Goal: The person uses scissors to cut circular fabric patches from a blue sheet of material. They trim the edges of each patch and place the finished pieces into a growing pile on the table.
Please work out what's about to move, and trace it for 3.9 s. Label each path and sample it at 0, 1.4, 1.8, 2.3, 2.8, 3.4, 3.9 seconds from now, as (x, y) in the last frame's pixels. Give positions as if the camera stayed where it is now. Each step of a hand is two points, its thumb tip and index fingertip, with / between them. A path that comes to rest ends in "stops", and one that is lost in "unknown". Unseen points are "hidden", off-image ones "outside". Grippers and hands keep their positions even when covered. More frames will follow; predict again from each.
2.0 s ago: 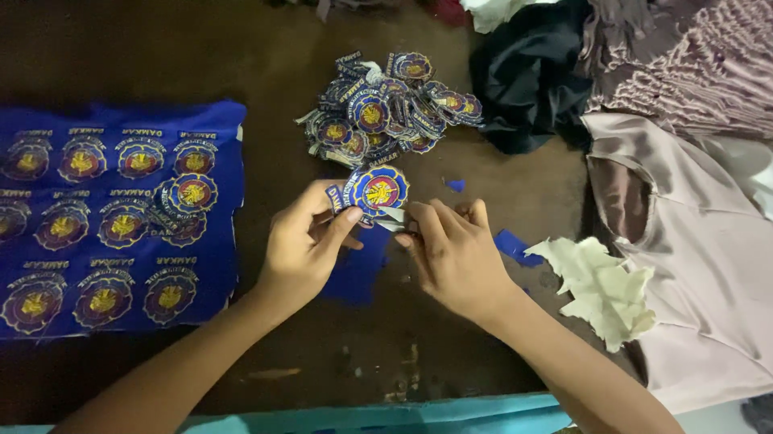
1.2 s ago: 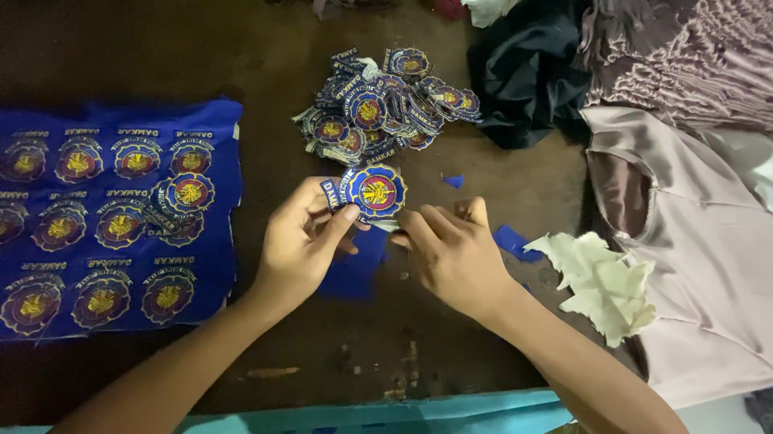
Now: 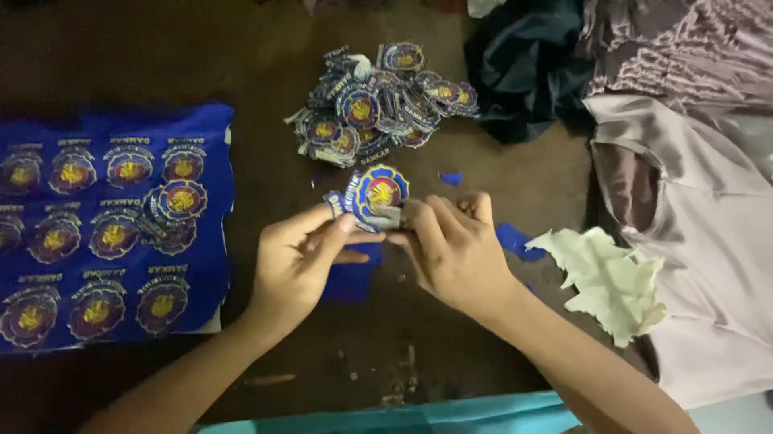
small thread snips scissors: (391, 218) (395, 212) (396, 214) (394, 220) (398, 218) (394, 224) (407, 199)
left hand: (355, 218)/(368, 210) (344, 216)/(354, 200) (346, 217)/(356, 205) (349, 218)/(358, 214) stops
right hand: (396, 228)/(404, 211) (393, 227)/(406, 201) (392, 223)/(411, 202) (396, 225)/(411, 211) (394, 228)/(416, 213) (397, 231)/(414, 218) (403, 218)/(428, 220)

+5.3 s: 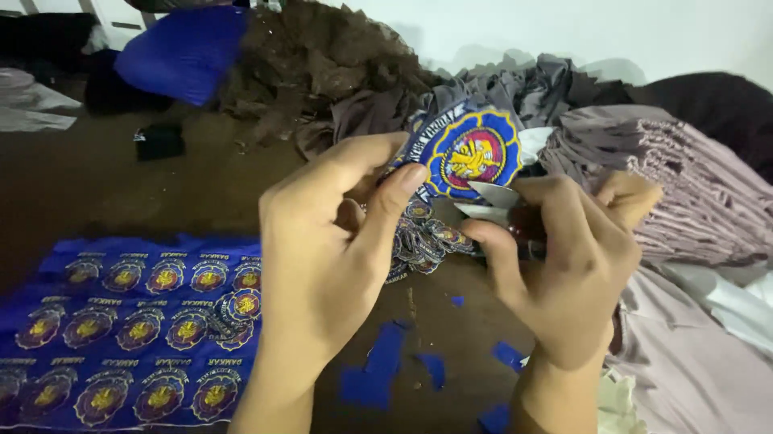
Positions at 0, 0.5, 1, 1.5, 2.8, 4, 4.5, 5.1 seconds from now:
round blue embroidered DAMKAR patch: (465, 157) (485, 166) (481, 177) (488, 186) (471, 147) (476, 147) (484, 169) (495, 175)
small thread snips scissors: (502, 207) (510, 229) (522, 226) (523, 231) (500, 220) (505, 216) (501, 219) (514, 229)
left hand: (415, 169)/(423, 154) (452, 200)/(446, 187) (445, 210)/(445, 208) (453, 210)/(450, 227) (432, 188)/(439, 199) (435, 193)/(448, 208) (437, 200)/(448, 207) (457, 205)/(481, 182)
right hand: (453, 237)/(519, 227) (477, 250)/(530, 210) (489, 250)/(527, 211) (512, 246)/(530, 238) (492, 234)/(517, 219) (503, 230)/(530, 203) (497, 233)/(518, 206) (541, 250)/(531, 229)

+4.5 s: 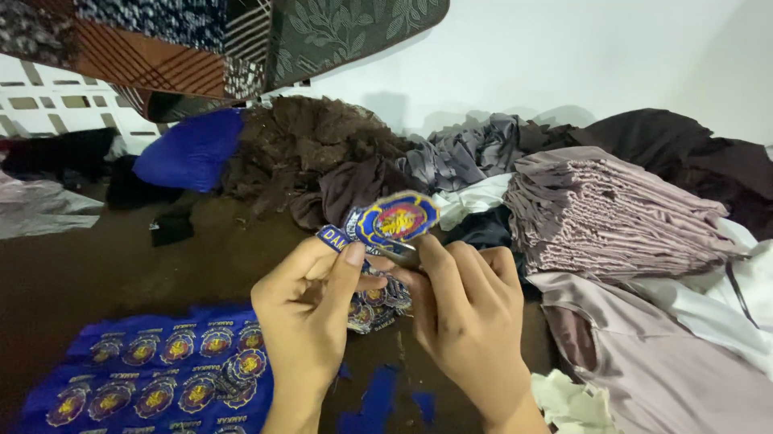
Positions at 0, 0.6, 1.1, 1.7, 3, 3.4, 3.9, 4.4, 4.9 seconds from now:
round blue embroidered DAMKAR patch: (389, 224) (394, 227) (391, 220) (396, 219) (391, 230) (380, 235) (376, 232) (378, 235) (388, 241)
left hand: (357, 248)/(373, 252) (367, 250)/(390, 233) (360, 250)/(377, 260) (364, 252)/(380, 266) (362, 256)/(366, 263) (345, 247)/(346, 249) (346, 249)/(342, 237) (344, 252)/(343, 240) (353, 259)/(348, 241)
right hand: (404, 266)/(419, 245) (428, 273)/(430, 260) (408, 279)/(424, 257) (404, 278)/(414, 256) (414, 264)/(427, 248) (425, 260)/(443, 247) (409, 262)/(427, 258) (410, 263)/(423, 250) (400, 282)/(421, 264)

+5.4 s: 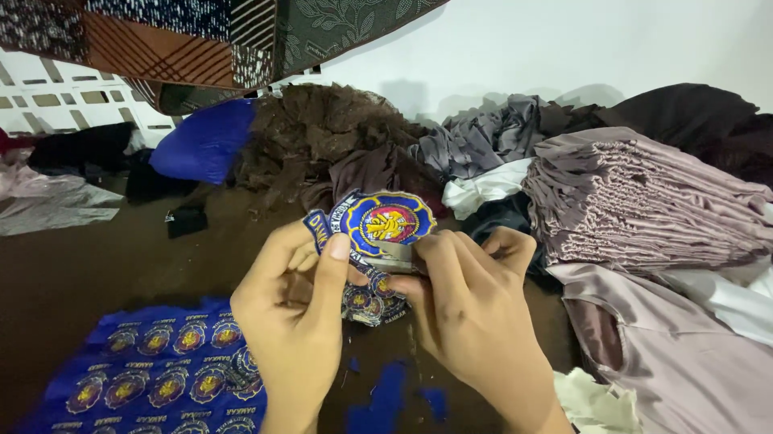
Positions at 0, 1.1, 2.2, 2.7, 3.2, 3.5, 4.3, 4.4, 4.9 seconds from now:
round blue embroidered DAMKAR patch: (377, 225) (405, 222) (379, 257) (374, 262) (369, 278) (385, 288) (374, 280) stops
small thread snips scissors: (402, 259) (479, 240) (420, 233) (420, 239) (417, 249) (429, 241) (421, 252) stops
left hand: (340, 241)/(340, 231) (387, 250)/(383, 236) (370, 248)/(378, 241) (366, 251)/(374, 246) (367, 255)/(371, 271) (383, 266)/(378, 289) (372, 260)/(367, 282) (371, 259)/(362, 287) (366, 259)/(359, 286)
right hand: (393, 277)/(421, 265) (436, 232)/(460, 268) (418, 239)/(436, 229) (424, 239)/(435, 230) (417, 256)/(427, 226) (427, 257)/(438, 227) (419, 258)/(430, 234) (419, 255)/(431, 234) (418, 252)/(428, 234)

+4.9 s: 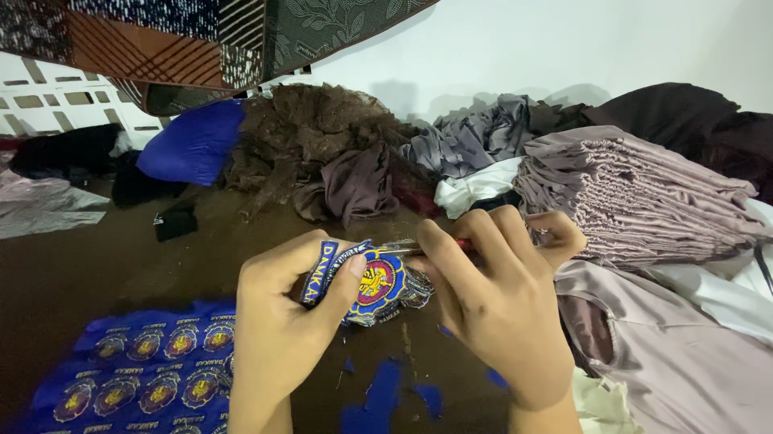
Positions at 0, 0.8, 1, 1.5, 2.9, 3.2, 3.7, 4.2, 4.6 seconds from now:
round blue embroidered DAMKAR patch: (364, 278) (357, 279) (356, 279) (354, 275) (396, 294) (360, 273) (368, 289) (379, 309) (395, 299)
small thread snips scissors: (412, 248) (417, 256) (405, 257) (399, 258) (486, 284) (484, 271) (423, 262) (471, 281) (490, 288)
left hand: (361, 256)/(354, 283) (357, 255)/(342, 284) (361, 256)/(321, 292) (357, 248)/(332, 285) (409, 280)/(400, 268) (363, 245)/(359, 251) (374, 257)/(363, 263) (389, 268)/(388, 260) (305, 229)/(336, 247)
right hand: (413, 248)/(423, 230) (411, 282)/(426, 243) (400, 274)/(415, 250) (397, 269)/(408, 246) (414, 266)/(420, 270) (439, 283)/(457, 242) (411, 275)/(442, 279) (417, 259)/(422, 267) (434, 256)/(437, 271)

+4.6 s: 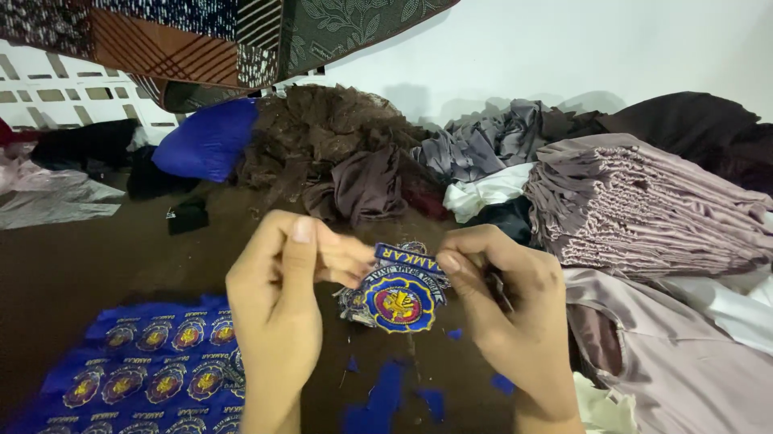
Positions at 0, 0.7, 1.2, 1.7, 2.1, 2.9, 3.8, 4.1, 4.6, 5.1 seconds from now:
round blue embroidered DAMKAR patch: (402, 297) (379, 291) (387, 311) (386, 311) (393, 320) (391, 285) (358, 275) (362, 288) (364, 311) (361, 312)
small thread snips scissors: (498, 289) (428, 292) (419, 270) (420, 269) (419, 266) (490, 261) (393, 316) (404, 293) (408, 289) (401, 309)
left hand: (316, 223)/(345, 243) (373, 252)/(374, 245) (385, 269)/(385, 262) (383, 269)/(384, 258) (394, 279)/(400, 265) (379, 259)/(391, 236) (349, 240)/(353, 236) (354, 255)/(363, 243) (357, 271)/(356, 271) (354, 273)/(353, 276)
right hand: (442, 255)/(445, 271) (391, 327)/(452, 293) (420, 286)/(434, 267) (414, 290)/(425, 265) (411, 275)/(431, 282) (437, 247)/(431, 270) (380, 331)/(352, 287) (378, 318)/(392, 291) (394, 303)/(416, 261) (391, 315)/(430, 284)

